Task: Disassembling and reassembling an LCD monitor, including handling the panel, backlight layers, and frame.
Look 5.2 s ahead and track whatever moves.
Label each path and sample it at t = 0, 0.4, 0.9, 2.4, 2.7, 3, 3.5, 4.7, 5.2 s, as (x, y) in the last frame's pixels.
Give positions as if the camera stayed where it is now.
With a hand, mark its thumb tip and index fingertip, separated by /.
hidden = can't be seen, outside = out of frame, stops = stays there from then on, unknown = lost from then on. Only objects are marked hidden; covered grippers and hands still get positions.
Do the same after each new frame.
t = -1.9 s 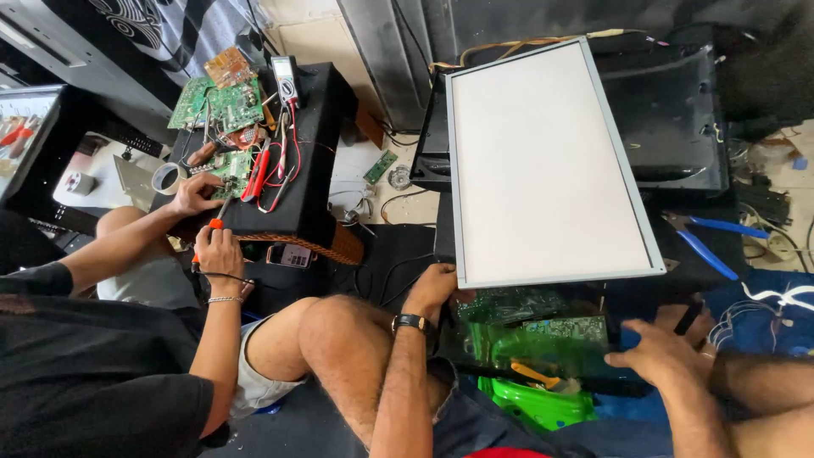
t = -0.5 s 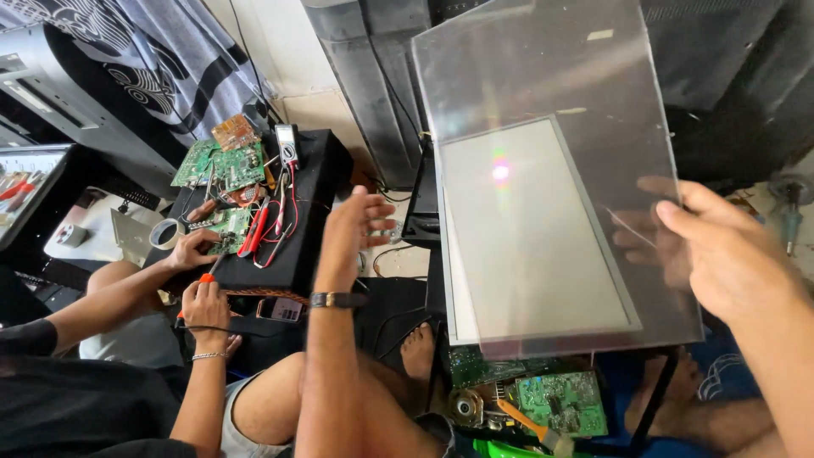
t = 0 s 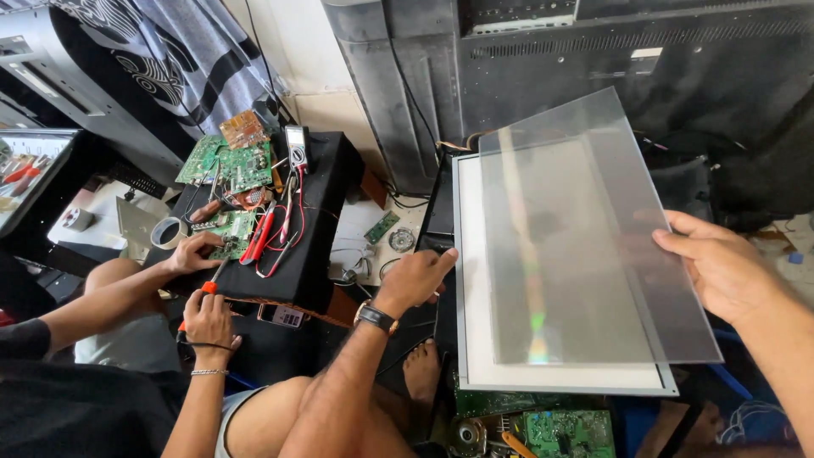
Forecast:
translucent optical film sheet: (591, 242) (571, 260) (549, 256) (539, 260) (535, 255) (536, 256) (547, 261) (566, 267) (588, 267)
thin silver metal bezel frame: (553, 267) (546, 263) (549, 254) (540, 263) (534, 260) (535, 262) (546, 267) (570, 267) (570, 267)
left hand: (452, 253)/(439, 282) (465, 269)/(446, 293) (475, 281)/(450, 293) (466, 286)/(464, 300) (461, 282)/(462, 295) (470, 290)/(464, 299) (468, 284)/(452, 306) (571, 417)/(571, 348) (586, 402)/(573, 358)
right hand: (664, 238)/(651, 218) (645, 269)/(626, 252) (617, 274)/(635, 235) (570, 342)/(568, 294) (571, 338)/(585, 279) (578, 332)/(604, 274) (620, 325)/(645, 278) (645, 323)/(666, 283) (663, 300)/(659, 265)

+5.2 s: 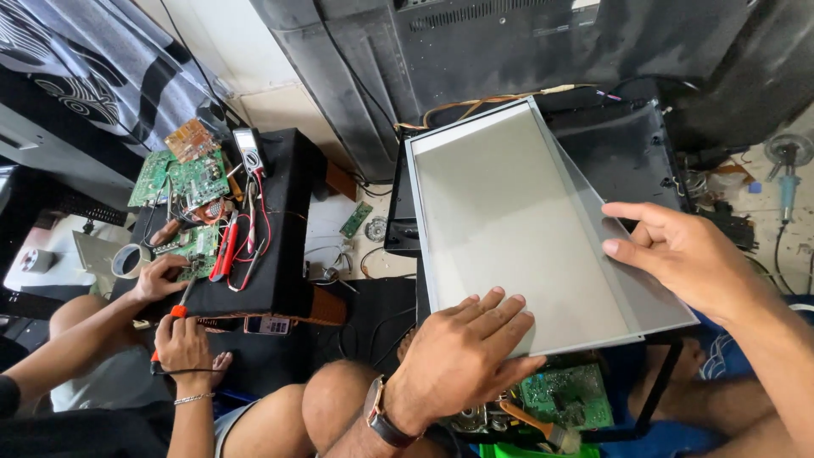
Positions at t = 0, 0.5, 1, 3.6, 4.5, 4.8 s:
translucent optical film sheet: (534, 226) (528, 229) (526, 236) (647, 142) (496, 224) (494, 222)
thin silver metal bezel frame: (509, 229) (509, 229) (509, 229) (377, 147) (345, 158) (345, 159)
left hand: (538, 358)/(525, 318) (523, 347)/(508, 311) (517, 350)/(504, 317) (341, 278)/(334, 281) (319, 275)/(313, 279) (319, 276)/(315, 281)
right hand: (611, 247)/(606, 214) (618, 235)/(596, 218) (617, 238)/(593, 219) (745, 187)/(724, 143) (567, 248)/(572, 221) (567, 246)/(571, 214)

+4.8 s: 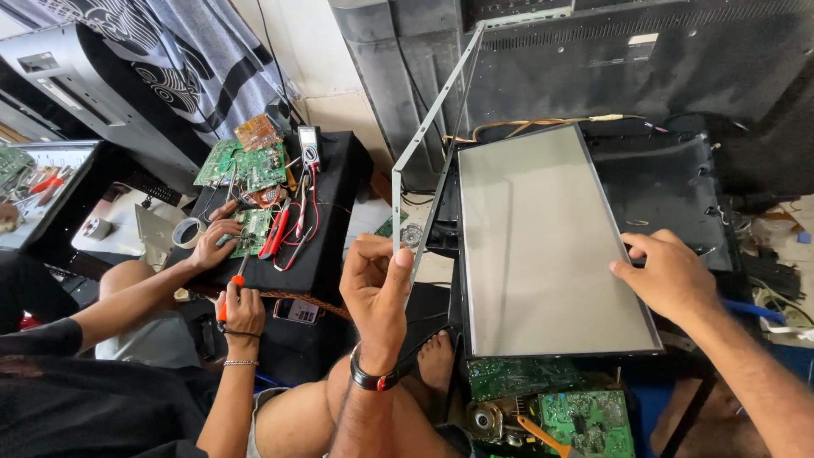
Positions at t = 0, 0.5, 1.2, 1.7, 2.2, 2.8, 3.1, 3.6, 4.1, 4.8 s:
translucent optical film sheet: (547, 238) (547, 240) (541, 241) (535, 239) (580, 235) (621, 205) (646, 188) (688, 158) (571, 256) (550, 254)
thin silver metal bezel frame: (441, 155) (434, 158) (383, 178) (385, 178) (390, 181) (416, 163) (475, 186) (483, 262) (516, 259) (539, 257)
white backlight panel with black rim: (547, 240) (547, 240) (541, 241) (535, 239) (579, 234) (619, 204) (643, 186) (683, 156) (568, 254) (547, 254)
left hand: (406, 254)/(399, 259) (399, 256)/(394, 258) (352, 250)/(361, 223) (351, 249)/(365, 226) (348, 251)/(368, 235) (404, 278)/(435, 283) (411, 256)/(455, 284) (422, 310)/(455, 334) (345, 318)/(359, 311) (228, 292)/(242, 285)
right hand: (620, 270)/(626, 240) (618, 273)/(657, 256) (608, 292)/(600, 301) (591, 291)/(585, 293) (652, 285)/(641, 278) unknown

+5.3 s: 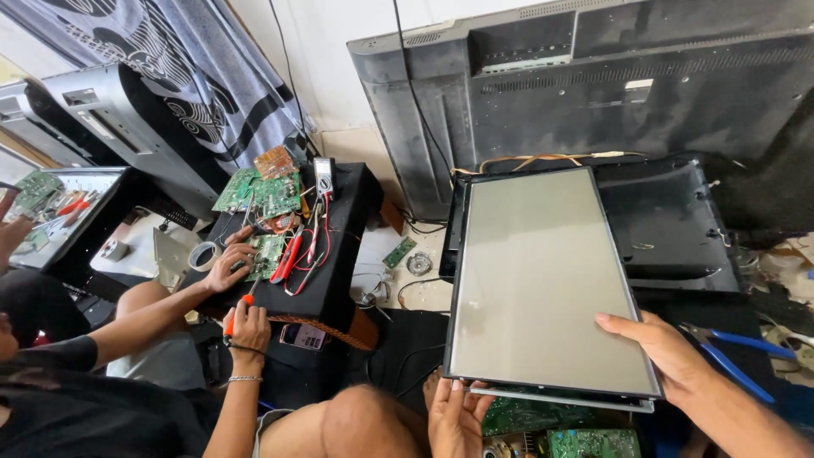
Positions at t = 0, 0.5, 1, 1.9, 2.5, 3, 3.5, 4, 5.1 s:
thin silver metal bezel frame: (543, 290) (552, 293) (548, 286) (553, 282) (558, 283) (556, 280) (551, 280) stops
left hand: (455, 383)/(462, 365) (449, 384)/(463, 360) (454, 375)/(474, 358) (447, 375)/(463, 372) (455, 375)/(469, 367) (461, 379)/(477, 370) (459, 374)/(480, 365) (465, 377)/(481, 368) (474, 383)/(497, 370)
right hand: (601, 320)/(593, 322) (614, 318)/(600, 325) (610, 316)/(603, 316) (619, 303)/(654, 345) (639, 416)/(640, 365) (651, 410)/(643, 365) (634, 332)/(637, 353) (632, 322)/(625, 336) (634, 319)/(630, 322)

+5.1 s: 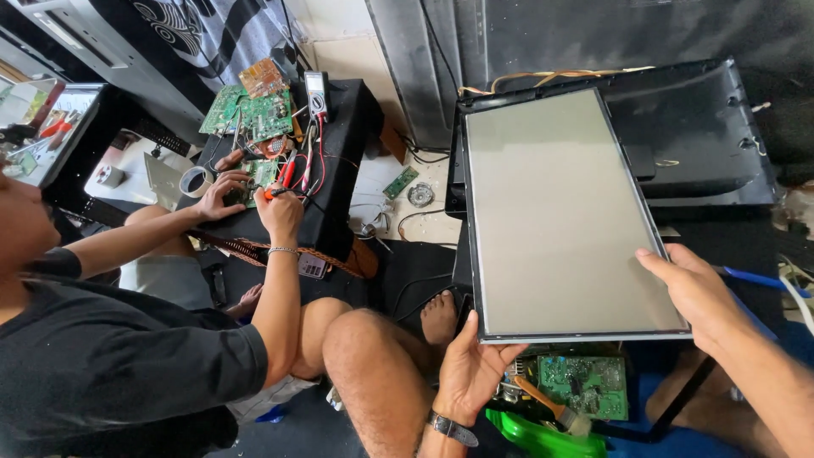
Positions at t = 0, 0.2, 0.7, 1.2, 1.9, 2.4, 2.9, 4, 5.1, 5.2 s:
translucent optical film sheet: (560, 214) (559, 215) (561, 217) (562, 218) (563, 219) (567, 264) (589, 294) (585, 306) (560, 297) (561, 297)
thin silver metal bezel frame: (560, 218) (559, 219) (560, 221) (562, 222) (562, 223) (567, 267) (589, 294) (585, 306) (560, 297) (561, 297)
white backlight panel with black rim: (560, 214) (559, 215) (561, 217) (562, 218) (563, 219) (567, 264) (589, 294) (585, 306) (560, 297) (561, 297)
left hand: (474, 316)/(497, 305) (479, 319)/(501, 308) (485, 322)/(504, 308) (468, 248)/(489, 259) (477, 257)/(493, 256) (455, 300)/(477, 292) (479, 362)/(496, 349) (419, 173)/(442, 210) (442, 174)/(460, 174) (442, 173)/(461, 173)
right hand: (646, 255)/(640, 258) (654, 250)/(640, 255) (648, 260)/(632, 263) (650, 265)/(633, 269) (656, 228)/(637, 233) (718, 179)/(645, 216) (716, 153)/(678, 160) (727, 203)/(693, 216) (652, 177)/(634, 154) (651, 177)/(637, 161)

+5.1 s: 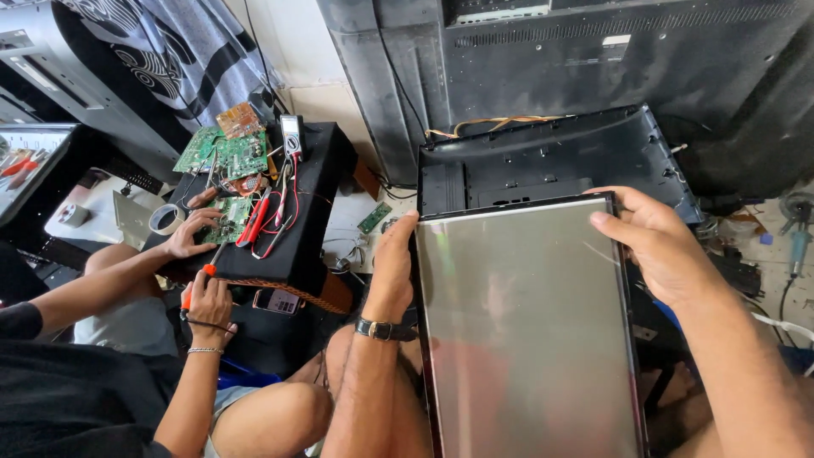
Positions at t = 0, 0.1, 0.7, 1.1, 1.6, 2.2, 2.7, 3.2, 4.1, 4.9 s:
left hand: (408, 218)/(426, 217) (408, 218)/(426, 216) (405, 214)/(430, 225) (410, 219)/(426, 217) (408, 220)/(421, 239) (407, 219)/(424, 231) (411, 216)/(428, 229) (413, 214)/(430, 231) (420, 216)/(430, 241) (417, 217)/(428, 244)
right hand: (601, 220)/(584, 198) (599, 220)/(587, 204) (596, 212)/(589, 212) (621, 198)/(604, 204) (605, 209)/(600, 200) (612, 191)/(602, 204) (608, 196)/(604, 203) (602, 197)/(596, 210) (570, 185)/(568, 199) (511, 213)/(524, 223)

